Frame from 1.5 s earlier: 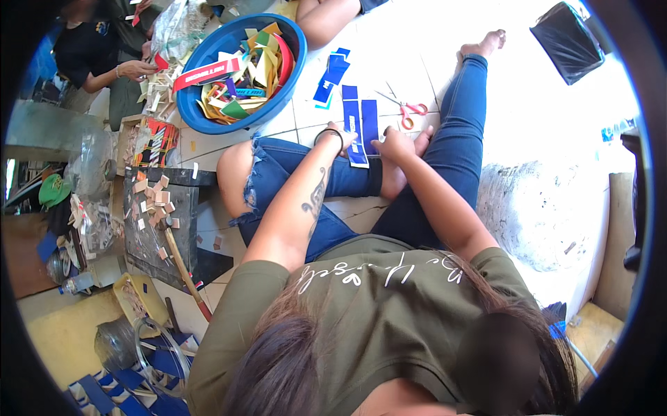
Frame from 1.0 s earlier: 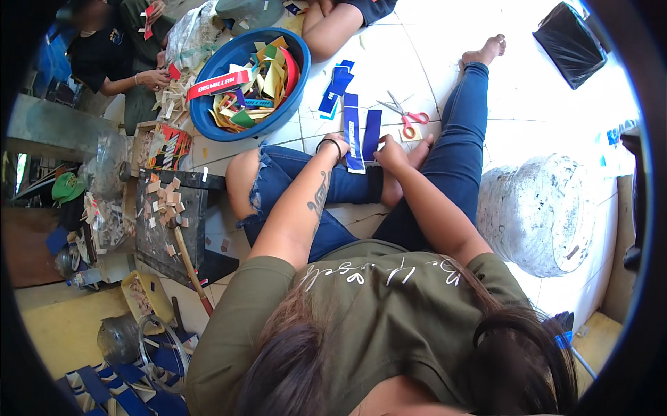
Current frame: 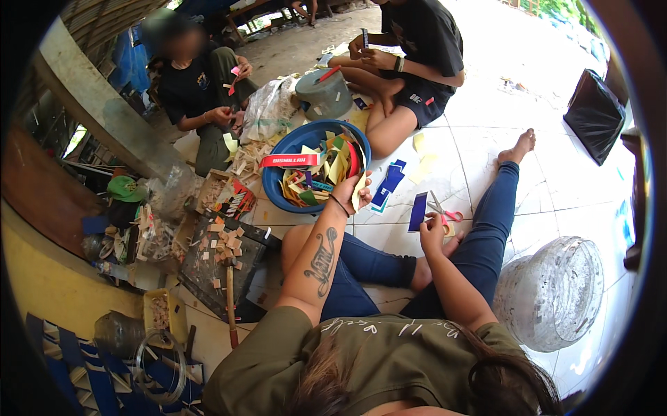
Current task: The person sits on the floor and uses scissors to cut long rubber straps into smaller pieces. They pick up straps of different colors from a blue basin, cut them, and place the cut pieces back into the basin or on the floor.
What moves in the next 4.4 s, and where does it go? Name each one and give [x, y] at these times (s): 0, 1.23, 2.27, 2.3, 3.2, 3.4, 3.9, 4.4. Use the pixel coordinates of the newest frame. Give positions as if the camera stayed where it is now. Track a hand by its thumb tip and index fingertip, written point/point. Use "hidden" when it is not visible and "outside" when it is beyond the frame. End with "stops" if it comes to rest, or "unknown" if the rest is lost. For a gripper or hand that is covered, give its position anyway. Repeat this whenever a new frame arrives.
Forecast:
pink-handled scissors: [443, 213] [443, 213] [443, 213] [443, 213] [418, 185] [395, 177] [424, 174] [428, 174]
wide blue BISMILLAH strip: [359, 190] [374, 195] [308, 193] [308, 193] [330, 195] [338, 196] [355, 174] [366, 170]
long plain blue strip: [418, 211] [407, 195] [362, 195] [362, 195] [371, 172] [379, 177] [412, 201] [413, 203]
left hand: [363, 175]/[370, 173] [402, 220]/[397, 215] [334, 197]/[332, 197] [334, 197]/[331, 197] [345, 189]/[343, 190] [358, 193]/[354, 194] [350, 182]/[352, 189] [361, 179]/[357, 182]
right hand: [423, 224]/[427, 217] [412, 217]/[417, 213] [452, 216]/[456, 218] [453, 216]/[457, 219] [400, 196]/[405, 186] [379, 183]/[392, 173] [420, 180]/[426, 176] [421, 181]/[430, 175]

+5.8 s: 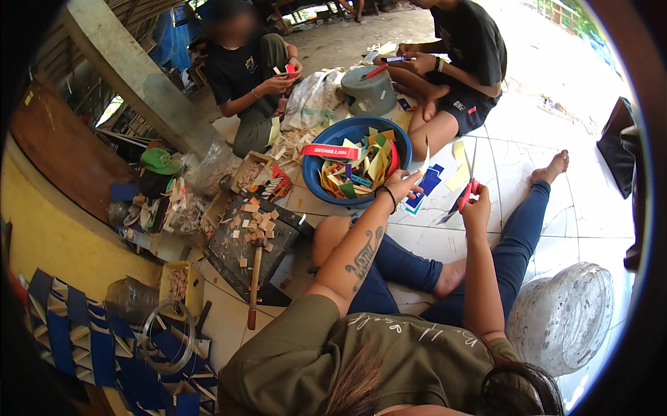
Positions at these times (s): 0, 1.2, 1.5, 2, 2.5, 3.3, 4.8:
pink-handled scissors: [471, 182] [451, 206] [459, 217] [448, 232] stops
wide blue BISMILLAH strip: [424, 166] [426, 213] [406, 199] [337, 183] [315, 177] [300, 184] [299, 187]
long plain blue strip: [454, 207] [440, 209] [420, 200] [350, 172] [324, 166] [305, 174] [309, 176]
short plain blue piece: hidden hidden hidden [430, 181] [431, 181] [356, 162] [350, 170]
left hand: [421, 172]/[412, 176] [420, 222]/[430, 225] [404, 212]/[410, 213] [347, 187]/[350, 185] [324, 180]/[329, 179] [309, 181]/[311, 181] [308, 185]/[311, 184]
right hand: [462, 199]/[472, 185] [438, 222]/[445, 205] [448, 227]/[463, 215] [456, 234]/[462, 227] [432, 194]/[447, 182] [373, 161]/[373, 163] [367, 172]/[368, 173]

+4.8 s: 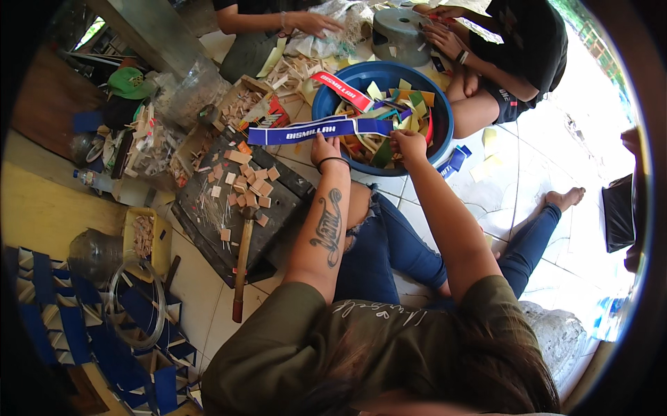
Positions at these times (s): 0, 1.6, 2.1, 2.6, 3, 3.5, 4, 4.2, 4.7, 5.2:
wide blue BISMILLAH strip: [302, 132] [305, 131] [305, 130] [303, 128] [304, 131] [307, 132] [314, 128] [317, 123] [321, 124] [322, 123]
long plain blue strip: [318, 121] [318, 119] [318, 118] [310, 118] [312, 119] [318, 119] [326, 115] [329, 110] [343, 116] [345, 117]
short plain blue piece: [373, 126] [454, 132] [460, 154] [464, 169] [466, 177] [455, 171] stops
narrow dark purple BISMILLAH strip: hidden hidden [441, 119] [441, 119] [441, 119] [438, 118] [387, 110] [365, 114] [361, 106] [352, 118]
left hand: [315, 132]/[318, 130] [318, 131]/[320, 129] [317, 131]/[319, 127] [313, 128]/[316, 126] [311, 131]/[314, 127] [315, 134]/[315, 130] [324, 131]/[329, 128] [331, 130]/[336, 129] [336, 130]/[340, 129] unknown
right hand: [392, 132]/[391, 133] [474, 137]/[463, 125] unknown

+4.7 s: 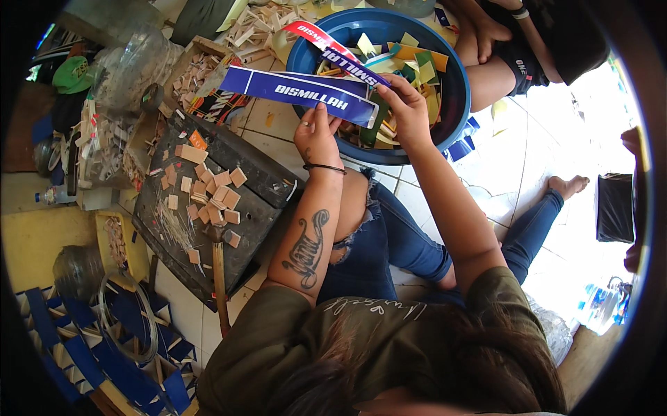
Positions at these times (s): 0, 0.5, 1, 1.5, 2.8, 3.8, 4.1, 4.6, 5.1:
pink-handled scissors: [469, 220] [469, 220] [469, 220] [469, 220] [460, 203] [511, 234] [513, 228] [519, 233] [520, 233]
wide blue BISMILLAH strip: [299, 94] [300, 92] [302, 91] [293, 92] [446, 103] [469, 224] [460, 203] [418, 188] [450, 213]
long plain blue strip: [328, 82] [332, 82] [335, 82] [322, 85] [468, 159] [475, 235] [463, 239] [474, 226] [474, 233]
narrow dark purple BISMILLAH strip: [353, 68] [341, 84] [451, 74] [522, 152] hidden [444, 99] stops
right hand: [377, 90]/[375, 81] [367, 100]/[367, 89] [456, 115]/[445, 103] [518, 171]/[510, 163] [465, 213]/[478, 204] [488, 237]/[486, 224] [488, 229]/[489, 223] [497, 226]/[496, 224] [496, 225]/[498, 220]

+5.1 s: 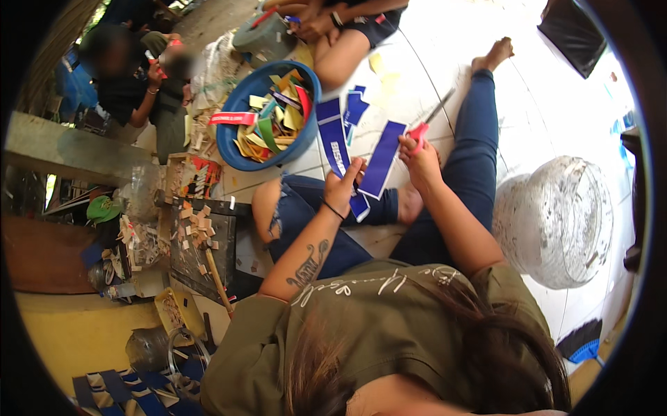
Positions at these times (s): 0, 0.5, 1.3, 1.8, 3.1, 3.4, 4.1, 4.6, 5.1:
pink-handled scissors: [424, 126] [396, 139] [367, 178] [367, 176] [368, 176] [368, 175] [377, 185] [382, 188] [383, 188]
wide blue BISMILLAH strip: [338, 158] [307, 149] [300, 150] [301, 149] [301, 151] [301, 151] [314, 156] [324, 160] [327, 162]
long plain blue strip: [382, 159] [349, 143] [345, 155] [345, 154] [345, 155] [346, 158] [359, 170] [354, 181] [356, 185]
left hand: [356, 161]/[363, 164] [334, 155]/[331, 152] [323, 161]/[321, 156] [325, 160]/[322, 159] [325, 162]/[322, 160] [327, 163]/[324, 162] [341, 171]/[337, 159] [349, 175]/[346, 163] [349, 179]/[348, 166]
right hand: [401, 139]/[406, 135] [385, 154]/[395, 153] [363, 192]/[377, 197] [365, 191]/[373, 192] [367, 194]/[381, 196] [367, 193]/[379, 196] [373, 201]/[386, 206] [378, 203]/[392, 208] [379, 203]/[390, 208]

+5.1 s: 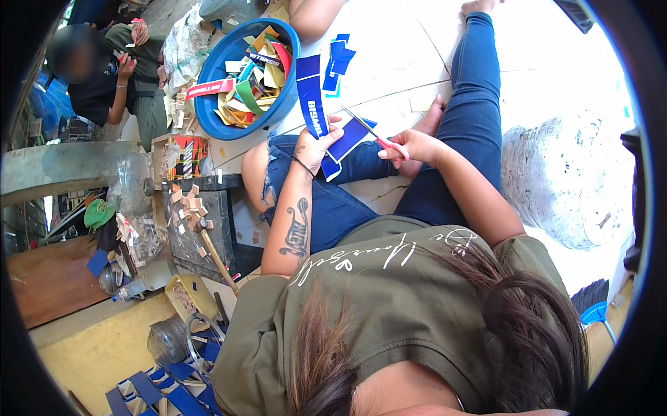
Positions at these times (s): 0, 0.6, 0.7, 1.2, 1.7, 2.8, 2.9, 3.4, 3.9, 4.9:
pink-handled scissors: [379, 139] [379, 140] [379, 140] [382, 136] [406, 87] [379, 161] [378, 160] [380, 161] [380, 160] [384, 132]
wide blue BISMILLAH strip: [315, 118] [318, 117] [319, 118] [322, 119] [359, 146] [324, 166] stops
left hand: [342, 133]/[338, 119] [344, 136]/[341, 122] [345, 137]/[342, 123] [342, 131]/[339, 122] [363, 154]/[368, 163] [328, 144]/[325, 147] [329, 145]/[326, 146] [329, 145]/[330, 147] [337, 149]/[340, 151] [313, 118]/[315, 115]
right hand: [378, 156]/[389, 160] [378, 157]/[388, 160] [378, 157]/[388, 160] [380, 148]/[388, 150] [383, 110]/[386, 91] [380, 193]/[396, 181] [380, 194]/[396, 181] [380, 193]/[401, 185] [379, 192]/[401, 184] [375, 166]/[377, 150]

